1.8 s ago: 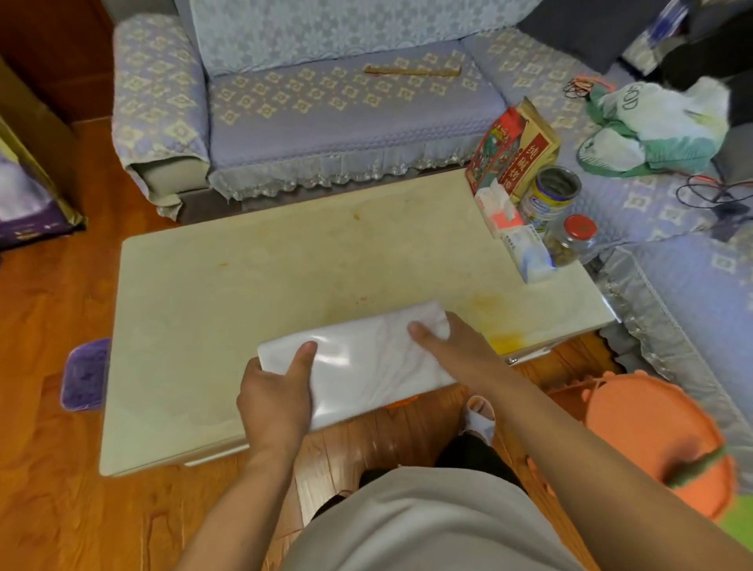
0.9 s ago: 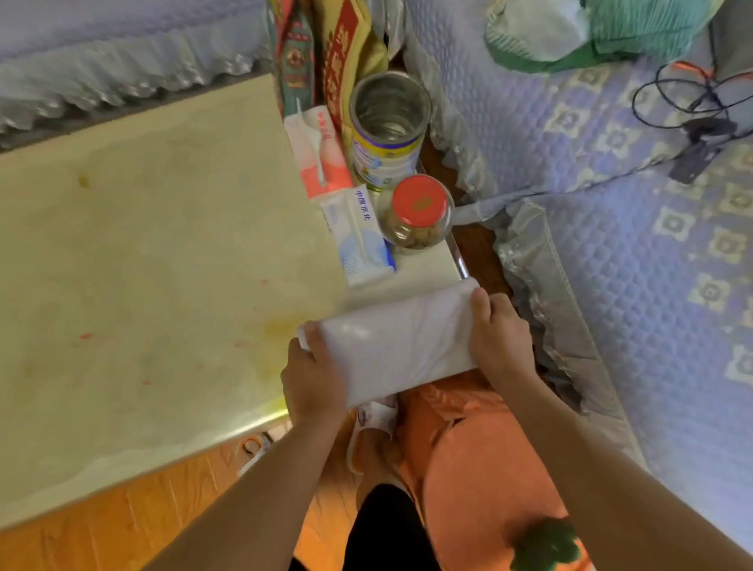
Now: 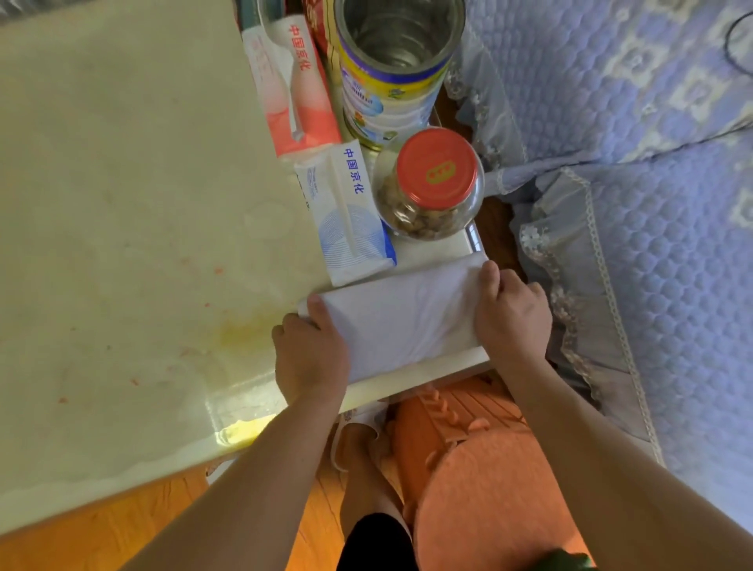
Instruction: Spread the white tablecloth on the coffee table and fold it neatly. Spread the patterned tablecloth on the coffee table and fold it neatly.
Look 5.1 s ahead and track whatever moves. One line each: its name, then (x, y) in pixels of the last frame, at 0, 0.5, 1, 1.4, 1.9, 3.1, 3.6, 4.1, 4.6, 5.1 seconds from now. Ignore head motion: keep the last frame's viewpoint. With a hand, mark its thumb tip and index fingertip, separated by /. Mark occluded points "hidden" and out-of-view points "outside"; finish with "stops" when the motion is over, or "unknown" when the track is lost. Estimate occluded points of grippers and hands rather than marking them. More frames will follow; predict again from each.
white folded tablecloth: (402, 318) (398, 308) (404, 305) (404, 301) (402, 334) hidden hidden hidden hidden hidden
left hand: (306, 295)/(305, 317) (302, 295)/(302, 315) (365, 327)/(353, 279) (371, 326)/(351, 274) outside/(110, 543) unknown
right hand: (500, 262)/(491, 296) (491, 247)/(488, 282) (485, 253)/(496, 240) (482, 251)/(497, 239) (452, 417)/(475, 368) unknown

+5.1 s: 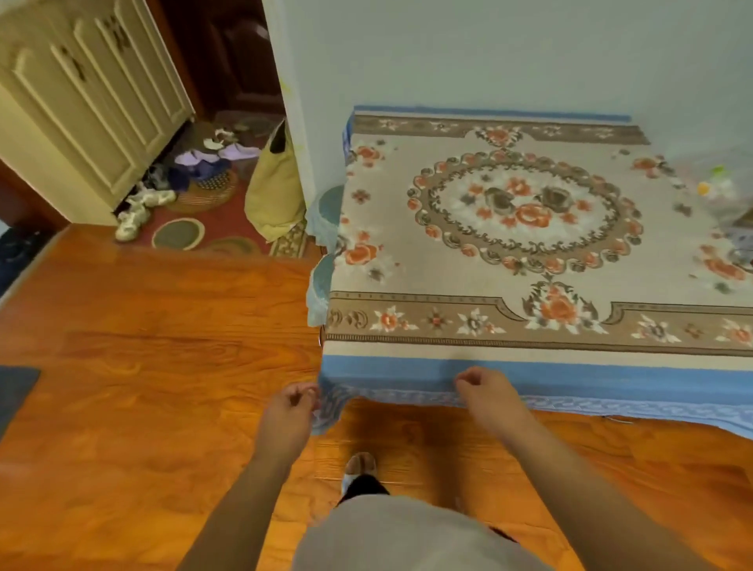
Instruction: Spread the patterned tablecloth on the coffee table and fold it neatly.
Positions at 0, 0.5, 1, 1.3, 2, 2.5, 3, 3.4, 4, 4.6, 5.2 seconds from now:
beige floral patterned tablecloth: (521, 210) (521, 210) (521, 210) (513, 206) (528, 227) (509, 230) (507, 232) (503, 234) (498, 232) (487, 241) (489, 240)
left hand: (313, 391)/(326, 393) (320, 328)/(335, 352) (323, 342)/(333, 365) (310, 338)/(300, 327) (517, 338)/(529, 318) (552, 355)/(539, 321) (552, 355)/(538, 322) (553, 355)/(541, 320) (490, 365)/(475, 346) (419, 340)/(381, 330) (453, 313)/(449, 313)
right hand: (459, 378)/(451, 378) (435, 377)/(438, 339) (436, 375)/(436, 338) (437, 377)/(436, 339) (574, 376)/(563, 368) outside outside outside (603, 367)/(580, 353) (713, 360)/(734, 352) (620, 334)/(614, 337)

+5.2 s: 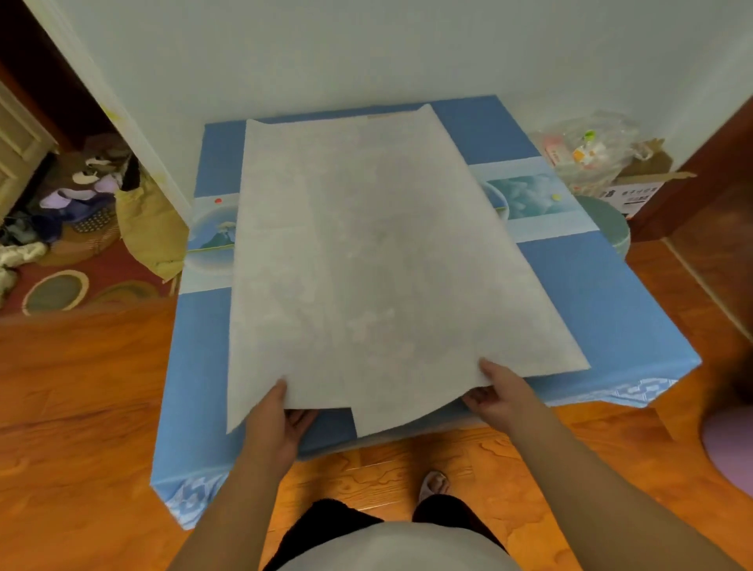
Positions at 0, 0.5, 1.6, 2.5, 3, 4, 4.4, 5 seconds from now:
beige floral patterned tablecloth: (371, 253) (339, 371) hidden hidden hidden hidden hidden hidden
left hand: (289, 377)/(292, 373) (242, 481)/(244, 470) unknown
right hand: (474, 358)/(471, 360) outside/(453, 565) unknown

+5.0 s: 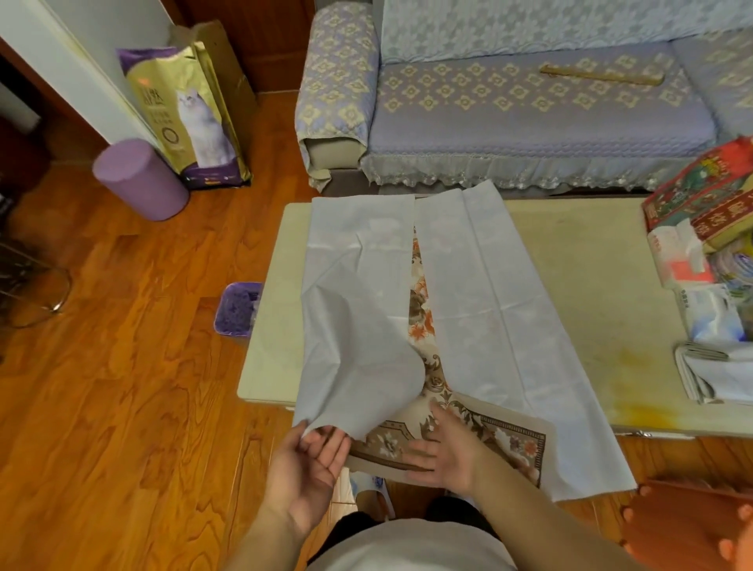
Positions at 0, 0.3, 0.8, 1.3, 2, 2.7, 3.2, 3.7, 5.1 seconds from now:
beige floral patterned tablecloth: (429, 336) (428, 334) (419, 324) (435, 319) (428, 328) (409, 353) outside hidden (439, 379)
left hand: (312, 419)/(321, 437) (294, 421)/(297, 431) (250, 419)/(273, 416) (292, 329)/(305, 334) (318, 344)/(335, 350) (230, 306)/(231, 317) unknown
right hand: (423, 399)/(422, 431) (419, 367)/(425, 386) (401, 330)/(401, 326) (440, 293)/(482, 317) (438, 361)/(458, 320) (539, 141)/(516, 121) unknown

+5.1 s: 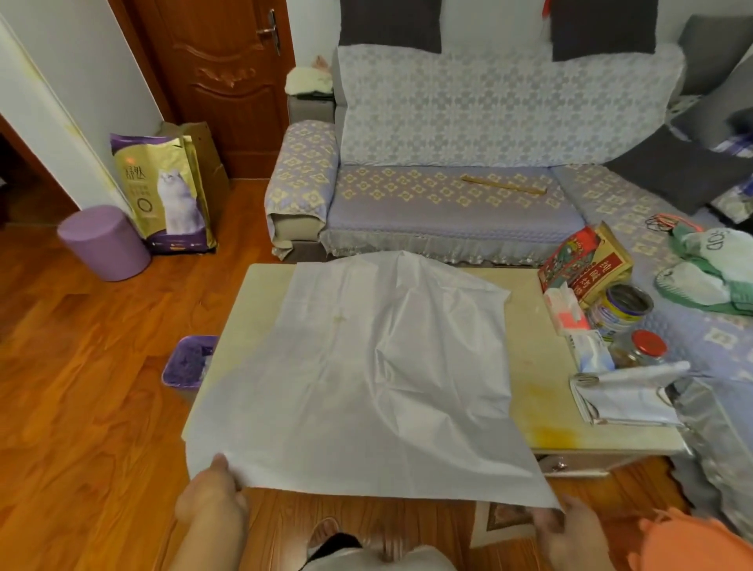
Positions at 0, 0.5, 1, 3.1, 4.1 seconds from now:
beige floral patterned tablecloth: (371, 377) (369, 326) (367, 22) (355, 430) outside
left hand: (234, 438)/(234, 447) (255, 332)/(254, 331) outside outside outside
right hand: (552, 492)/(543, 482) (496, 370)/(491, 373) outside outside outside

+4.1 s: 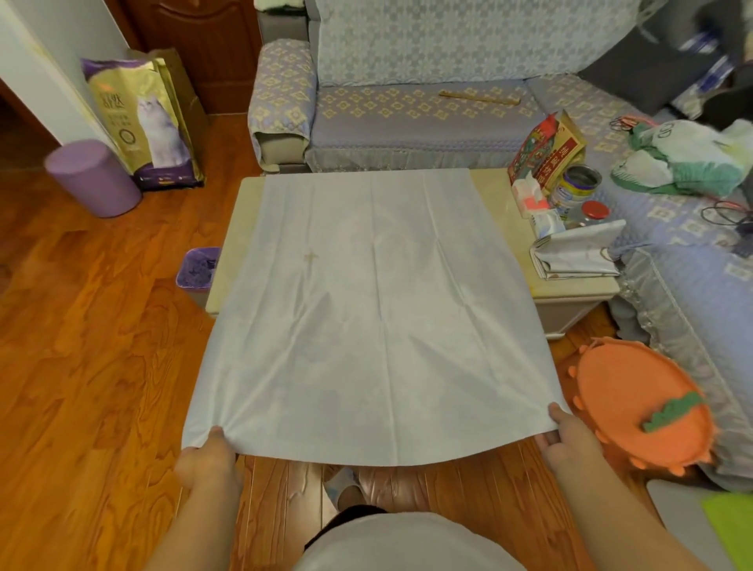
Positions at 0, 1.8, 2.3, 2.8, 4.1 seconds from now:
beige floral patterned tablecloth: (376, 312) (373, 218) (370, 212) (370, 222) (374, 225)
left hand: (222, 427)/(210, 443) (253, 142)/(261, 143) (335, 176)/(328, 177) (292, 274)/(290, 274) (287, 233)/(286, 243)
right hand: (541, 400)/(548, 404) (476, 116)/(478, 131) (420, 182)/(425, 180) (411, 264)/(411, 272) (408, 279)/(408, 277)

